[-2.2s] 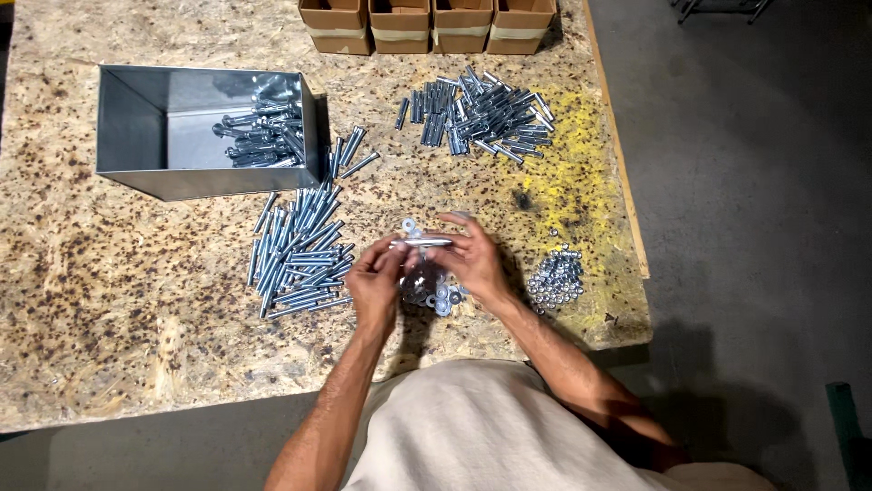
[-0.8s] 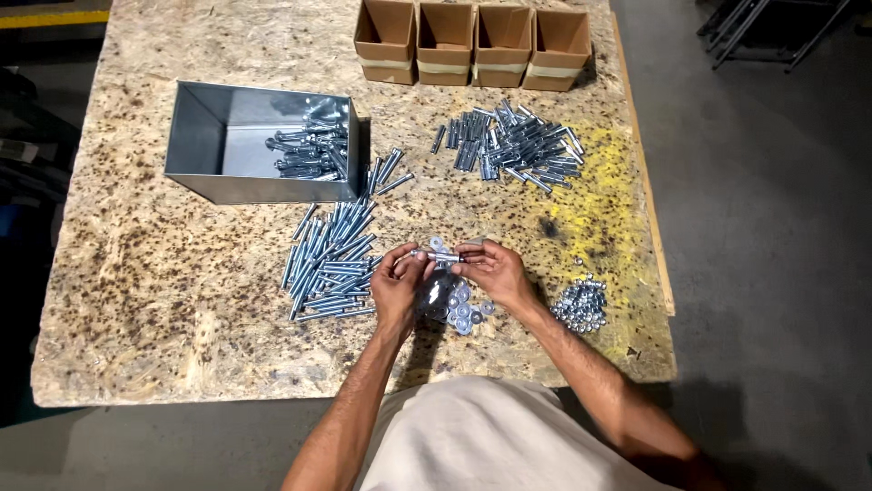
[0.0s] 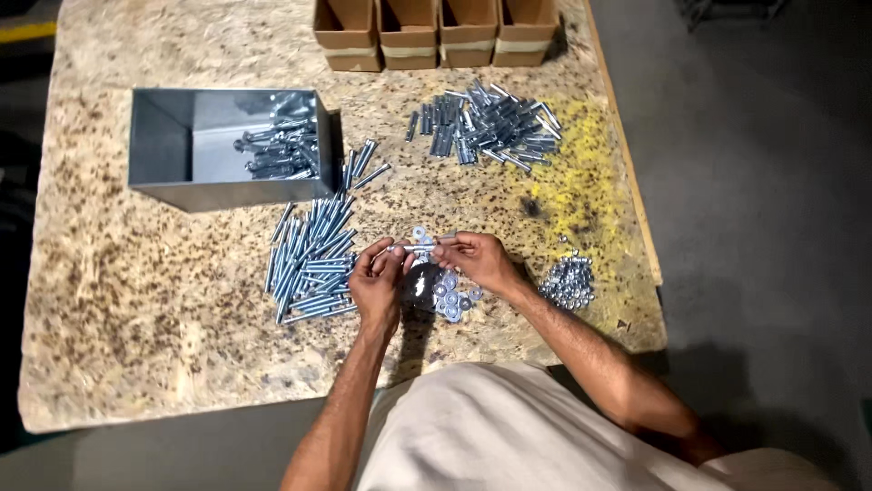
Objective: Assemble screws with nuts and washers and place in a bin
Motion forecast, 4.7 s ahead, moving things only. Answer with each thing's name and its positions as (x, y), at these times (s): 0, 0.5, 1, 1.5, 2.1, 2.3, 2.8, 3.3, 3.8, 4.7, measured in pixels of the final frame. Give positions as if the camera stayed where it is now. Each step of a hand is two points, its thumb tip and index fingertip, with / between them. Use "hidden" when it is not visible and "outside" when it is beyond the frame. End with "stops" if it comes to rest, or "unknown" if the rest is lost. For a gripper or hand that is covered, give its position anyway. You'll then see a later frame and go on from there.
steel bolt with sleeve: (416, 247) (415, 244) (414, 245) (424, 242) (427, 242) stops
small hex nut: (563, 239) (551, 235) (541, 233) (447, 239) stops
right hand: (441, 255)/(438, 246) (547, 222)/(546, 216) (536, 243)/(546, 243) (456, 250)/(455, 233) (458, 240)/(455, 235) (459, 245)/(457, 234) (460, 247)/(460, 228) (462, 246)/(463, 234) (477, 220)/(467, 253) (452, 253)/(458, 234)

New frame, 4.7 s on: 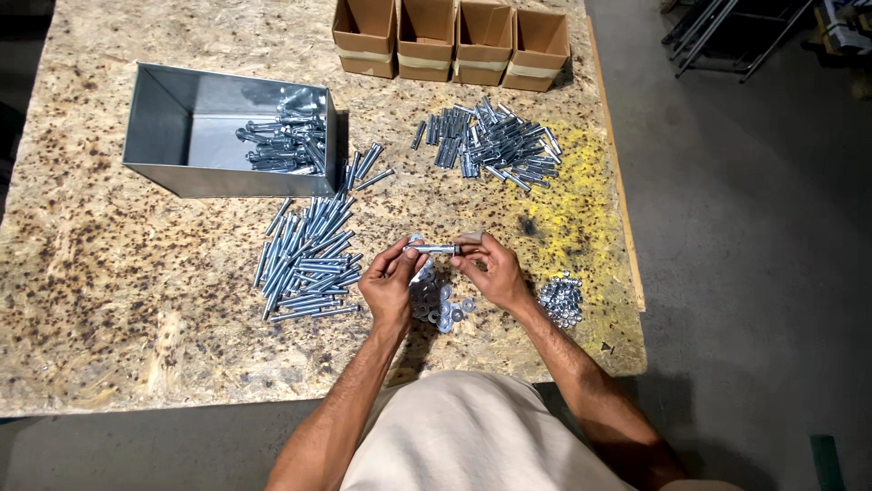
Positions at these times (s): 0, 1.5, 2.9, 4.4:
steel bolt with sleeve: (433, 248) (292, 130) hidden hidden
steel bolt: (375, 179) (375, 179) (381, 175) (434, 278)
left hand: (416, 251)/(406, 239) (296, 136)/(301, 116) (381, 194)/(386, 177) (432, 280)/(419, 260)
right hand: (452, 262)/(459, 244) (458, 268)/(459, 250) (485, 285)/(482, 272) (450, 295)/(450, 279)

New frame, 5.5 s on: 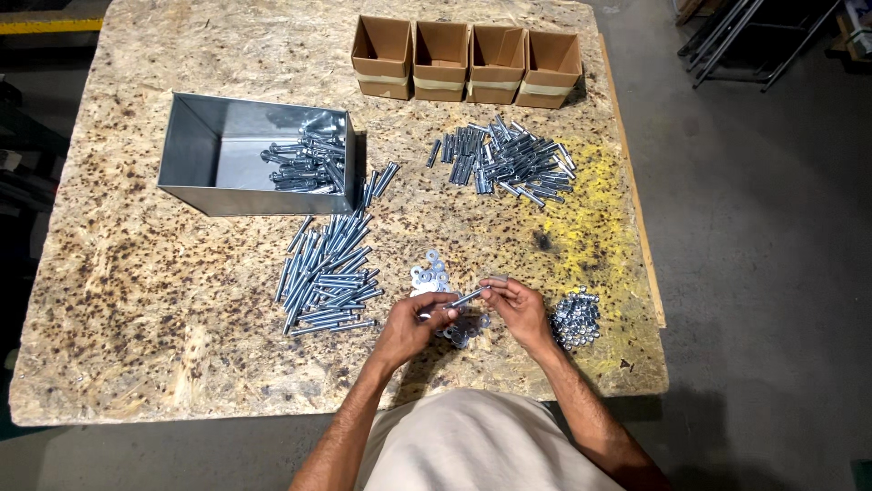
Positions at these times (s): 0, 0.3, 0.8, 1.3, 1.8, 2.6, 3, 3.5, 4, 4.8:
steel bolt: (455, 303) (453, 305) (459, 298) (453, 287) (438, 277) (424, 279) (423, 277) (426, 276) (438, 279) (436, 274)
metal sleeve: hidden hidden hidden hidden hidden hidden (499, 201) (497, 227) (508, 243) (488, 257)
left hand: (454, 314)/(456, 297) (454, 317)/(457, 296) (446, 305)/(452, 294) (442, 298)/(442, 288) (425, 287)/(422, 277) (415, 291)/(413, 280) (415, 288)/(412, 278) (418, 287)/(416, 276) (429, 291)/(426, 279) (420, 284)/(420, 273)
right hand: (485, 292)/(484, 279) (481, 292)/(481, 280) (483, 299)/(483, 285) (498, 283)/(490, 296) (456, 310)/(461, 297) (508, 225)/(508, 208) (492, 213)/(495, 201) (492, 238)/(502, 232) (508, 247)/(511, 231) (487, 265)/(492, 249)

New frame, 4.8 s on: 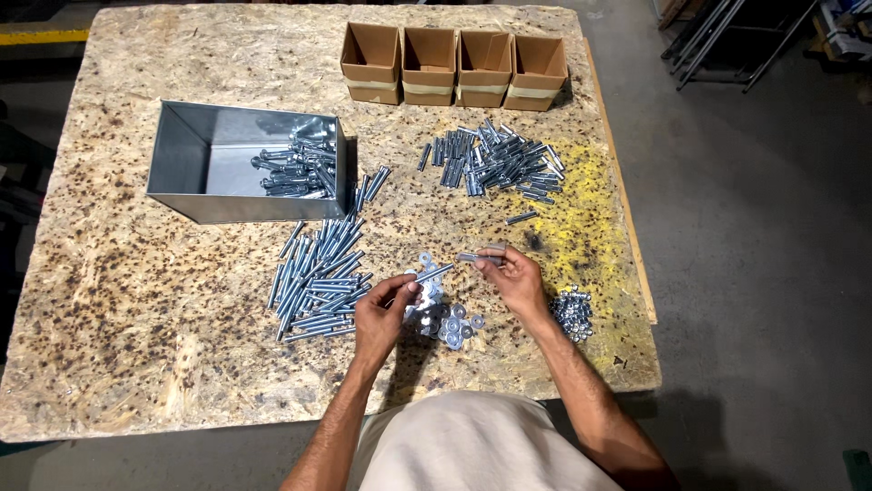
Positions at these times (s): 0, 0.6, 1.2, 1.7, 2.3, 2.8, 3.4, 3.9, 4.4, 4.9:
steel bolt: (428, 276) (431, 278) (444, 284) (418, 273) (421, 276) (428, 274) (417, 274) (405, 273) (418, 274) (418, 274)
metal sleeve: (480, 258) (476, 266) (457, 282) (423, 272) (424, 275) (431, 273) (421, 273) (409, 271) (422, 273) (422, 273)
flat steel washer: (480, 266) (480, 266) (480, 266) (480, 266) (457, 266) (453, 271) (442, 271) (428, 268) (441, 269) (441, 269)
left hand: (412, 286)/(412, 275) (408, 283)/(413, 275) (432, 288)/(432, 271) (399, 282)/(403, 270) (402, 284)/(405, 273) (408, 282)/(410, 269) (400, 280)/(401, 268) (388, 281)/(389, 268) (402, 281)/(403, 267) (400, 281)/(400, 268)
right hand: (478, 265)/(483, 250) (474, 274)/(475, 259) (450, 291)/(456, 270) (493, 262)/(491, 260) (465, 271)/(465, 263) (448, 286)/(462, 245) (526, 236)/(520, 220) (555, 273)/(564, 269) (573, 295)/(570, 283) (571, 289)/(568, 280)

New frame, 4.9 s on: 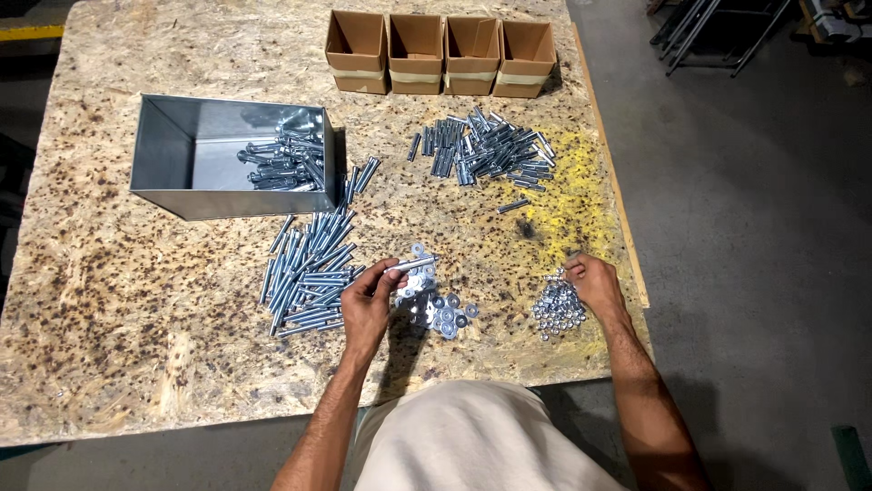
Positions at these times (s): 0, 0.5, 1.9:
small hex nut: (567, 269) (487, 249) (454, 262)
left hand: (393, 273)/(394, 259) (405, 270)/(405, 257) (410, 269)/(410, 254)
right hand: (566, 276)/(562, 268) (492, 253)/(493, 239) (452, 267)/(452, 254)

